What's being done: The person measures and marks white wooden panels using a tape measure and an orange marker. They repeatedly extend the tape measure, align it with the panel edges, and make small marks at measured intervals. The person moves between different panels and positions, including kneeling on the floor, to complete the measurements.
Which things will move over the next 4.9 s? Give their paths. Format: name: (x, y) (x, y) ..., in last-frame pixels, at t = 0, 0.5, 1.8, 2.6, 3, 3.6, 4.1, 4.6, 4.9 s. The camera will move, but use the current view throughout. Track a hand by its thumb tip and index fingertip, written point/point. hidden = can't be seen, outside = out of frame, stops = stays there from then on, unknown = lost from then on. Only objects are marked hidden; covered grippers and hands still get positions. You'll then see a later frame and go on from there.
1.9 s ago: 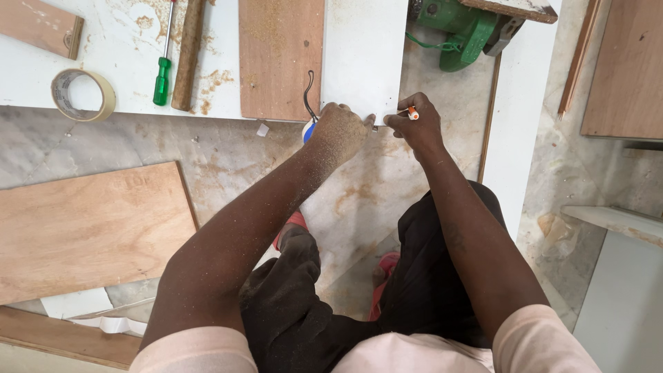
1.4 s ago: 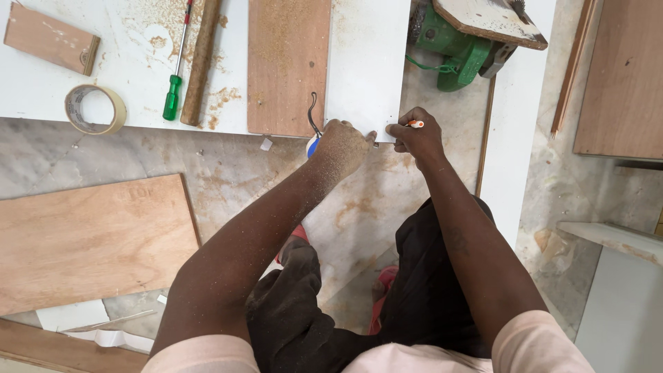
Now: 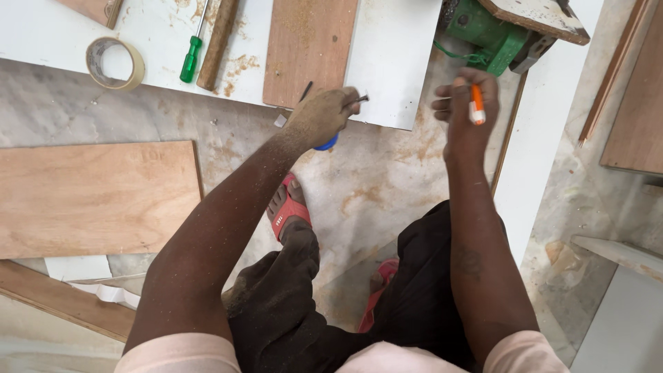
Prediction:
blue tape measure: (326, 140) (327, 134) (314, 144) stops
orange and white marker pen: (477, 104) (485, 106) (482, 103) (478, 103) (475, 102) (473, 107) (470, 105) (429, 115) (427, 117)
left hand: (356, 107)/(353, 112) (335, 130)/(332, 131) stops
right hand: (460, 80)/(459, 74) (464, 95)/(464, 84) (456, 86)/(446, 90) (448, 93)/(443, 88) (448, 88)/(440, 88) (442, 97)/(438, 93) (440, 98)/(433, 100) (400, 119)/(402, 118) (397, 119)/(400, 118)

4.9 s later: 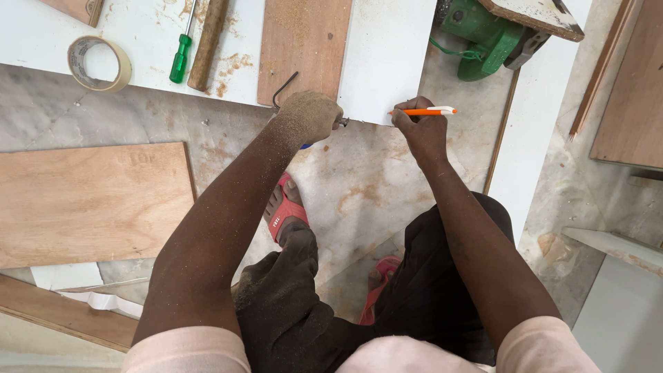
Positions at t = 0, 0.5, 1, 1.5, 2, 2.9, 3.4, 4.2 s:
blue tape measure: (310, 141) (310, 141) (308, 142) (309, 143) (308, 143) (332, 136) (370, 115) (374, 113)
orange and white marker pen: (425, 112) (422, 112) (422, 111) (425, 112) (421, 113) (424, 125) (430, 127) (420, 127)
left hand: (333, 128)/(332, 124) (334, 129)/(332, 124) (335, 130)/(332, 124) (336, 129)/(332, 125) (336, 129)/(331, 124) (367, 116)/(359, 119) (383, 119)/(374, 111) (375, 106)/(371, 107)
right hand: (395, 115)/(398, 113) (394, 116)/(397, 115) (395, 114)/(398, 113) (397, 114)/(399, 116) (393, 116)/(396, 116) (403, 106)/(399, 106) (415, 114)/(419, 120) (404, 112)/(415, 119)

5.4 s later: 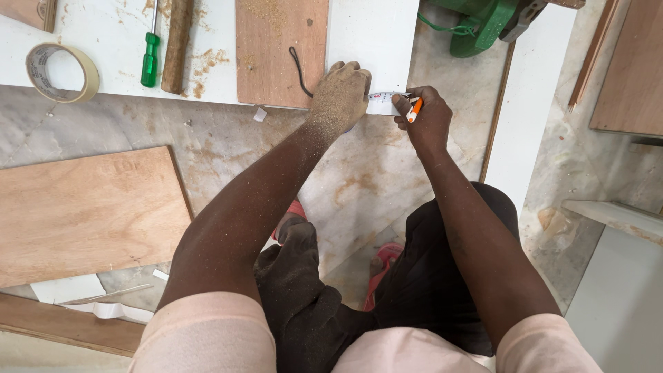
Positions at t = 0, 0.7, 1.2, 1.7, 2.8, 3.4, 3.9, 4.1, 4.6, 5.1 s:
blue tape measure: (363, 102) (354, 118) stops
left hand: (360, 95)/(358, 97) (360, 95)/(360, 92) (364, 96)/(359, 95) (364, 98)/(359, 96) (363, 98)/(360, 95) (364, 97)/(359, 95) (364, 88)/(360, 85) stops
right hand: (396, 95)/(406, 95) (384, 105)/(389, 103) (380, 104)/(384, 103) stops

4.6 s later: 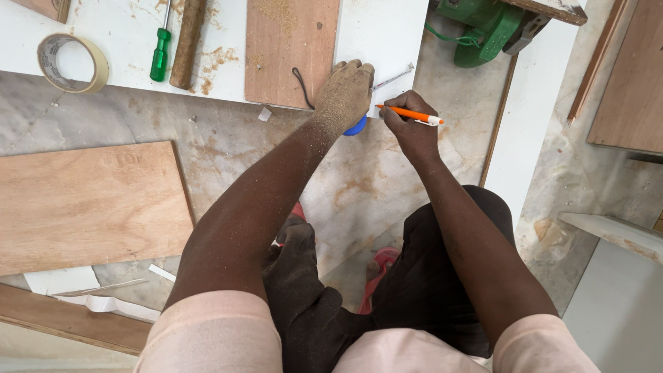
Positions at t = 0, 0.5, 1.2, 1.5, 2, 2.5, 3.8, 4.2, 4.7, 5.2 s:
blue tape measure: (355, 124) (355, 124) (355, 125) (355, 124) (355, 126) (355, 125) (362, 109) (366, 108) (367, 104) (368, 102)
orange and white marker pen: (410, 114) (411, 113) (413, 114) (410, 114) (411, 112) (412, 111) (432, 116) stops
left hand: (370, 89)/(365, 82) (369, 90)/(365, 85) (370, 91)/(366, 85) (370, 91)/(366, 84) (369, 91)/(365, 85) (370, 91)/(366, 87) (367, 95)/(368, 89) (364, 118)/(364, 95) (368, 98)/(364, 90) (366, 99)/(362, 87)
right hand: (384, 110)/(387, 110) (385, 109)/(387, 110) (384, 110)/(388, 111) (382, 111)/(385, 112) (385, 109)/(387, 110) (385, 109)/(389, 109) (409, 101)/(410, 102) stops

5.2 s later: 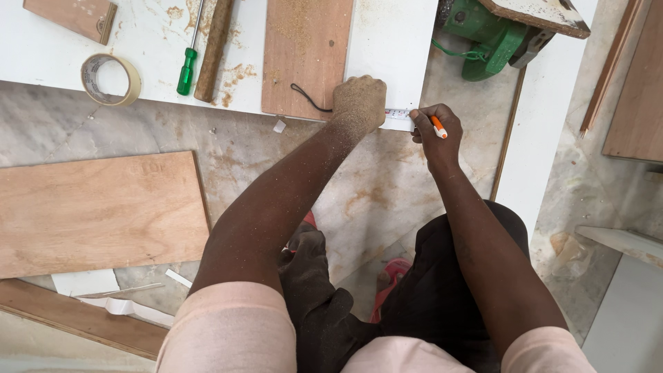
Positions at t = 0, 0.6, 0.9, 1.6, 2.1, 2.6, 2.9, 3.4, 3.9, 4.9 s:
blue tape measure: (377, 114) (379, 114) (377, 114) (369, 125) stops

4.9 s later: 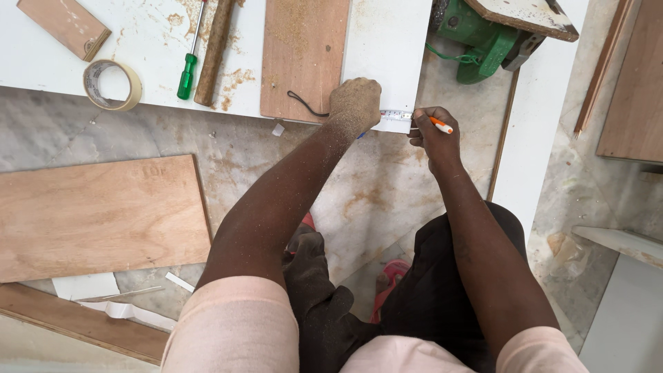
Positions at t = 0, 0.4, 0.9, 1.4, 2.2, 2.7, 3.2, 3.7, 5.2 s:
blue tape measure: (365, 127) (364, 128) (367, 115) (365, 122) (365, 114) (120, 315) hidden hidden hidden
orange and white marker pen: (441, 124) (431, 128) (430, 127) (434, 125) (499, 155) outside outside hidden hidden
left hand: (370, 109)/(368, 102) (370, 111)/(367, 104) (370, 104)/(371, 98) (372, 111)/(371, 105) (383, 84)/(379, 87) (159, 244)/(159, 258) unknown
right hand: (418, 111)/(415, 116) (412, 118)/(414, 116) (412, 116)/(414, 116) (415, 118)/(415, 118) (481, 124)/(470, 118) (644, 285)/(631, 256) outside unknown

